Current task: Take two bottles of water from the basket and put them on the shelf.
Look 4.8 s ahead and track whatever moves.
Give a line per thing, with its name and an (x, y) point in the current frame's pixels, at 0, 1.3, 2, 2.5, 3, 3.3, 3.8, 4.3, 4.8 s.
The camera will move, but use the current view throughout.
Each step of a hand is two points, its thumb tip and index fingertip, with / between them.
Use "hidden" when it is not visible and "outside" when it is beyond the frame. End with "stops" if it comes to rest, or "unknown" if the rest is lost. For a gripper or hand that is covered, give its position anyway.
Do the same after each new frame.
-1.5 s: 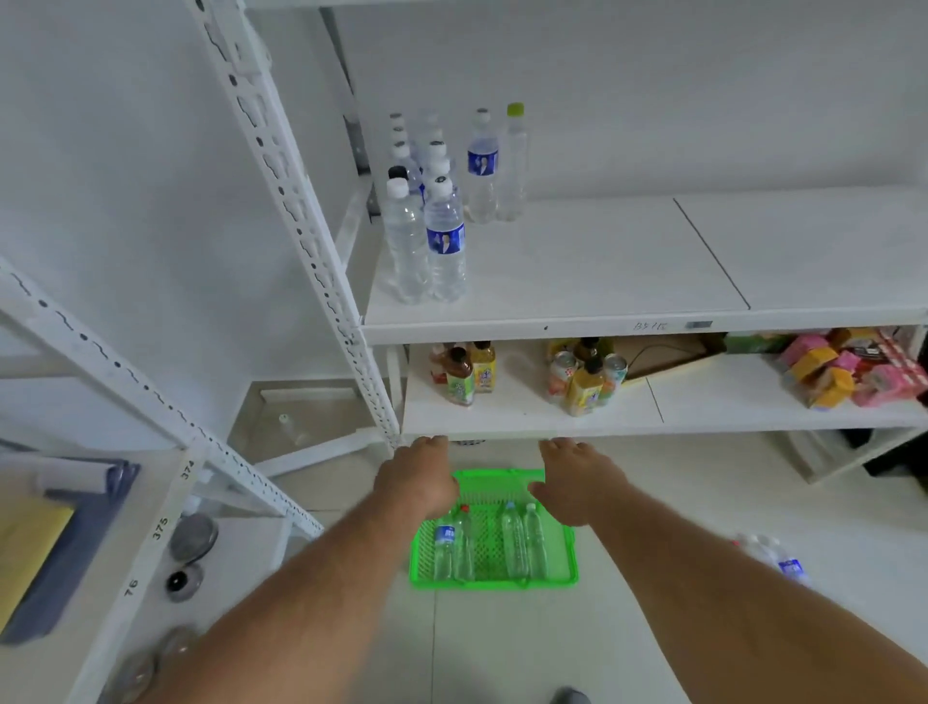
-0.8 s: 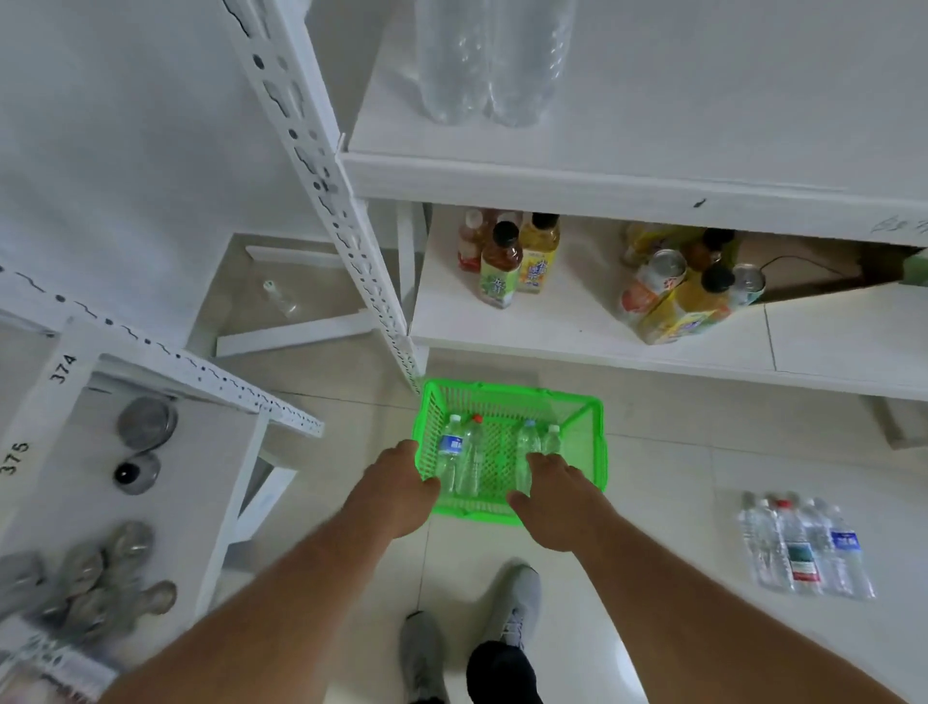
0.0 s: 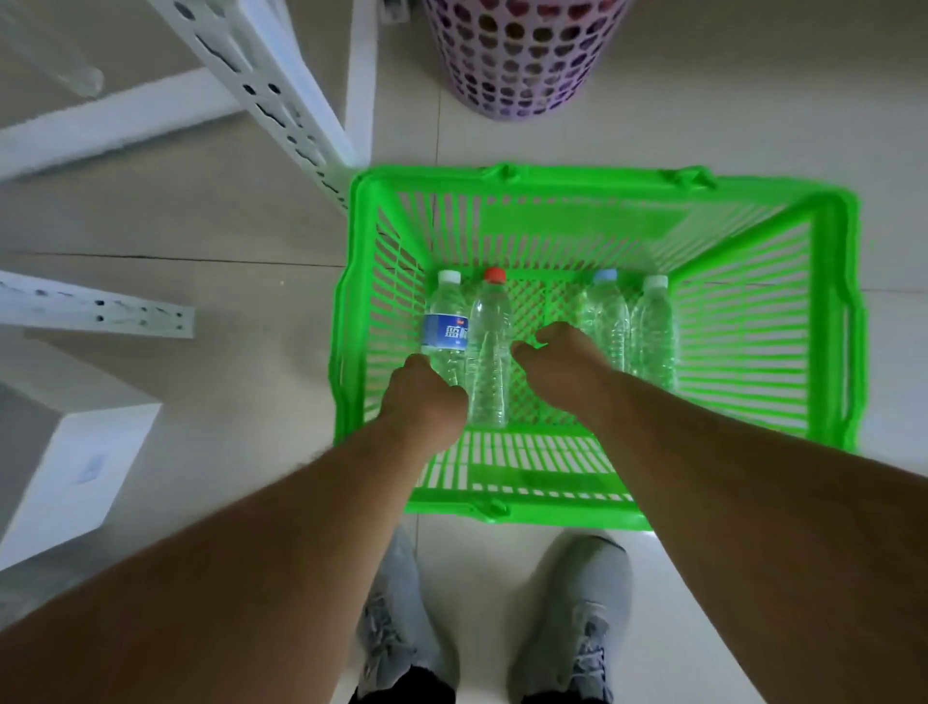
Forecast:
white-capped water bottle with blue label: (445, 341) (477, 340) hidden hidden hidden hidden hidden hidden hidden
red-capped clear water bottle without label: (490, 348) (539, 339) hidden hidden hidden hidden hidden hidden hidden
left hand: (447, 389)/(428, 366) (498, 363)/(468, 359) unknown
right hand: (511, 342)/(533, 345) (525, 294)/(550, 295) unknown

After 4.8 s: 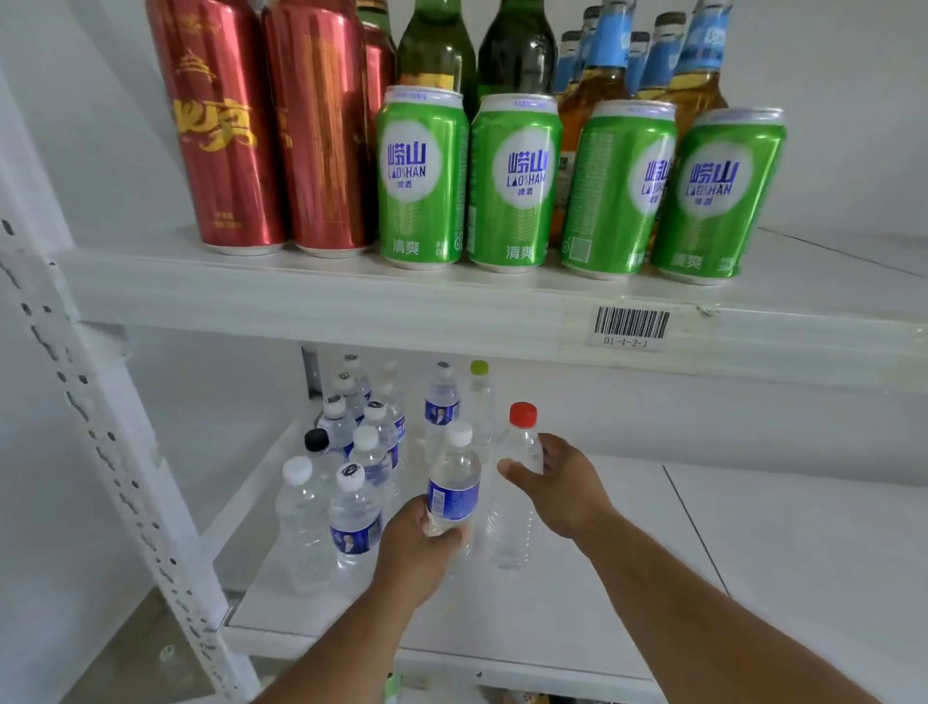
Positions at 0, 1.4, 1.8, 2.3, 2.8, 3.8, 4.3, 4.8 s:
white-capped water bottle with blue label: (452, 498) (440, 435) stops
red-capped clear water bottle without label: (513, 488) (476, 441) stops
left hand: (464, 527)/(452, 506) (457, 461)/(436, 441) (461, 499)/(434, 466) (405, 635)/(416, 562) outside outside outside outside
right hand: (501, 462)/(513, 451) (465, 431)/(477, 416) (479, 471)/(501, 452) (461, 623)/(483, 558) outside outside outside outside

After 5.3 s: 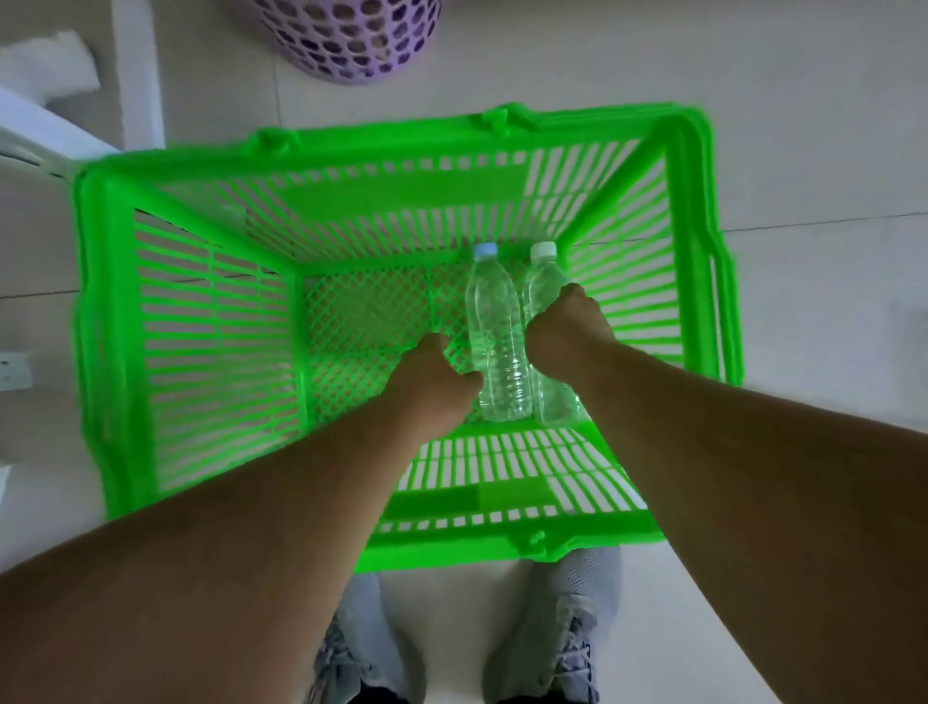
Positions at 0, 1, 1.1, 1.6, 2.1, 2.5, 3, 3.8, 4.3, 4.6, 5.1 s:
blue-capped clear water bottle: (496, 334) (432, 340) (425, 340) hidden hidden hidden hidden hidden hidden hidden hidden
white-capped clear water bottle: (550, 334) (489, 340) (485, 335) hidden hidden hidden hidden hidden hidden hidden hidden
left hand: (481, 370)/(443, 335) (462, 366)/(442, 359) (454, 370)/(438, 364) (202, 490)/(65, 401) unknown
right hand: (547, 330)/(564, 304) (457, 313)/(498, 317) (456, 307)/(492, 312) unknown

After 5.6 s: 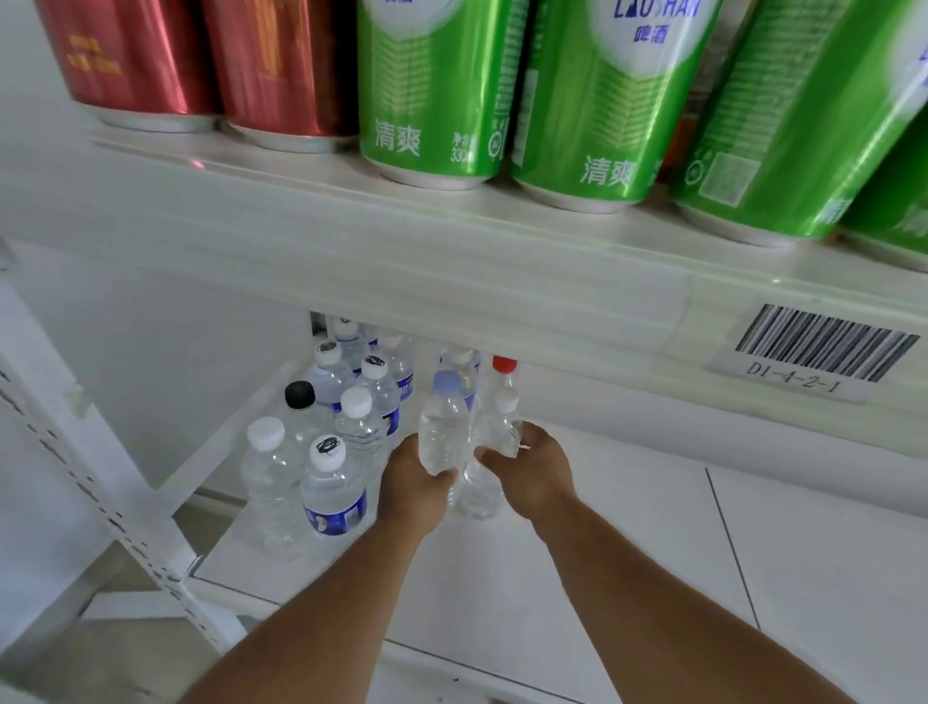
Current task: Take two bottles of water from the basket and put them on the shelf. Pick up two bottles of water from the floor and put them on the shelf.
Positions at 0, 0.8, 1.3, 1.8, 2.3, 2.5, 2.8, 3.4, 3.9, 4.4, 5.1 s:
left hand: (454, 470)/(445, 447) (459, 484)/(426, 438) (437, 587)/(443, 508) outside/(423, 679) outside outside outside unknown
right hand: (479, 448)/(495, 439) (484, 461)/(500, 438) (477, 577)/(520, 530) outside outside outside unknown

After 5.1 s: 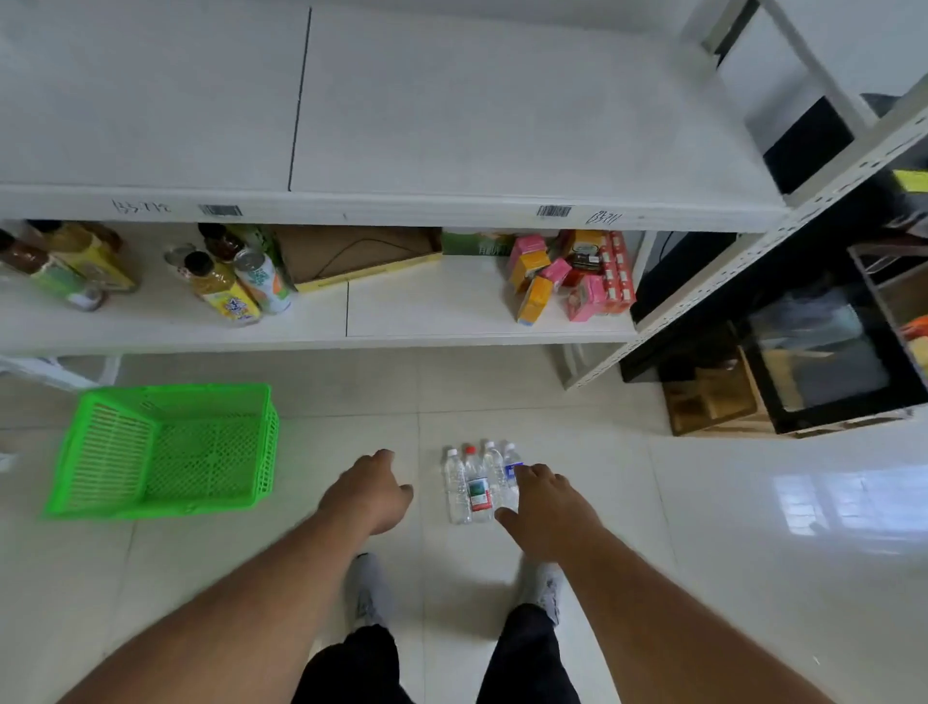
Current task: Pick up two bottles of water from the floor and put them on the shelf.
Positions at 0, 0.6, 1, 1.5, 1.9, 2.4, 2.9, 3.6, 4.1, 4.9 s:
white-capped ribbed clear water bottle: (457, 486) (457, 486) (457, 486) (457, 486) (442, 487) (434, 486) (372, 409) outside outside outside
red-capped water bottle with red label: (477, 483) (477, 483) (477, 483) (477, 483) (460, 489) (458, 481) (422, 385) (112, 217) outside outside
left hand: (411, 481)/(388, 447) (462, 489)/(436, 477) (460, 495)/(439, 485) (462, 497)/(446, 492) (454, 497)/(440, 501) (446, 497)/(436, 498) (391, 435)/(382, 427) (16, 385)/outside outside outside
right hand: (500, 504)/(516, 472) (506, 471)/(513, 455) (484, 474)/(490, 470) (477, 477)/(480, 473) (455, 471)/(465, 475) (450, 464)/(459, 467) (410, 376)/(424, 367) (23, 153)/(69, 88) outside outside

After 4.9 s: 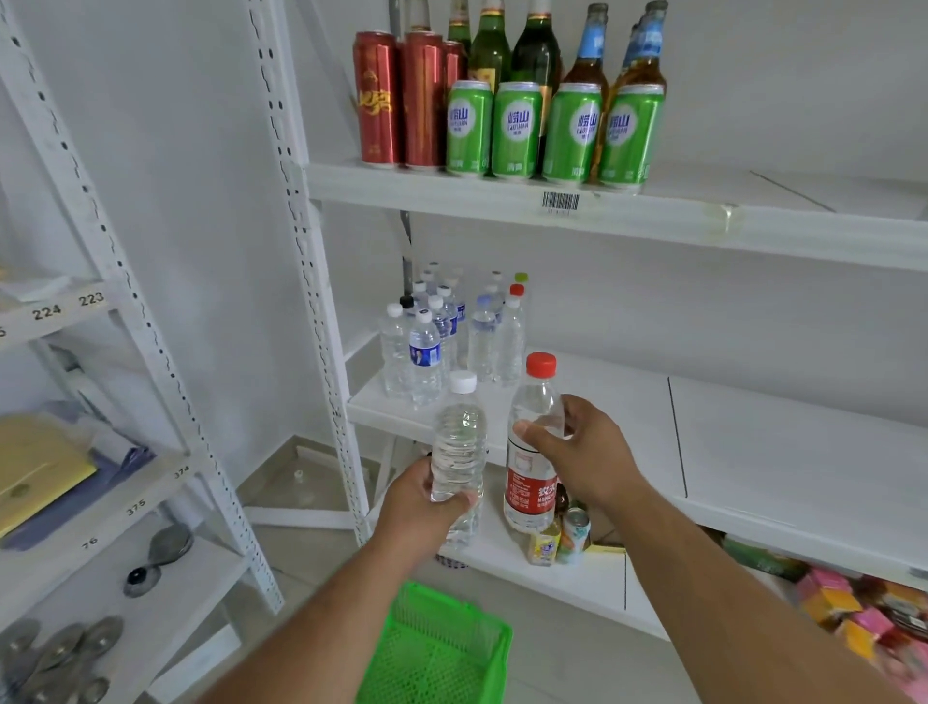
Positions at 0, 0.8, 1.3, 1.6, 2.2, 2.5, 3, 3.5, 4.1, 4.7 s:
white-capped ribbed clear water bottle: (458, 457) (451, 383) (458, 363) (465, 360) (475, 356) stops
red-capped water bottle with red label: (534, 444) (508, 368) (504, 361) (506, 357) (503, 355) (504, 351) (506, 356) stops
left hand: (473, 496)/(468, 468) (459, 402)/(453, 383) (462, 383)/(459, 365) (472, 377)/(466, 360) (480, 368)/(473, 354) (483, 368)/(475, 351) (475, 379)/(460, 357) (456, 400)/(460, 373) (487, 507)/(500, 475) outside/(572, 669)
right hand: (523, 419)/(539, 405) (495, 346)/(513, 340) (491, 341)/(507, 337) (493, 338)/(505, 334) (493, 342)/(503, 333) (496, 344)/(502, 331) (499, 360)/(508, 351) (489, 393)/(516, 375) (535, 523)/(562, 497) outside

